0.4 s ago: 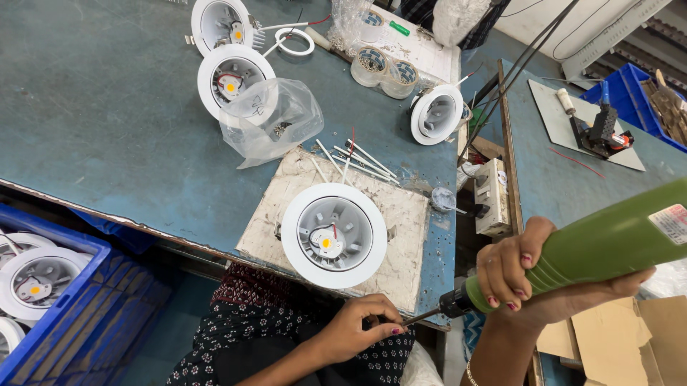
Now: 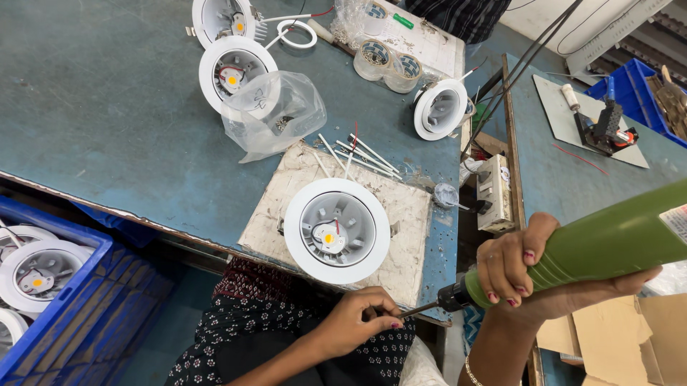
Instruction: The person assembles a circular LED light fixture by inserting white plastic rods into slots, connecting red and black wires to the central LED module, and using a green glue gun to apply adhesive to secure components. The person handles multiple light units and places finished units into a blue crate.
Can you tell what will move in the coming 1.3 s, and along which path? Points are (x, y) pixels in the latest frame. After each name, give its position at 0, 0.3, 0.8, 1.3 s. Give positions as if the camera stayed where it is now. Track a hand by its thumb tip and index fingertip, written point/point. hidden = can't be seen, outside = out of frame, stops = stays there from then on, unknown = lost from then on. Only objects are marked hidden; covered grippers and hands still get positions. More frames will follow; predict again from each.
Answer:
green electric screwdriver: (580, 251) (568, 245) (560, 244) (558, 281)
left hand: (399, 325)/(396, 320) (394, 324)/(391, 319) (390, 325)/(383, 315) (304, 289)/(306, 275)
right hand: (657, 282)/(535, 265) (652, 274)/(530, 259) (637, 277)/(519, 261) outside/(596, 264)

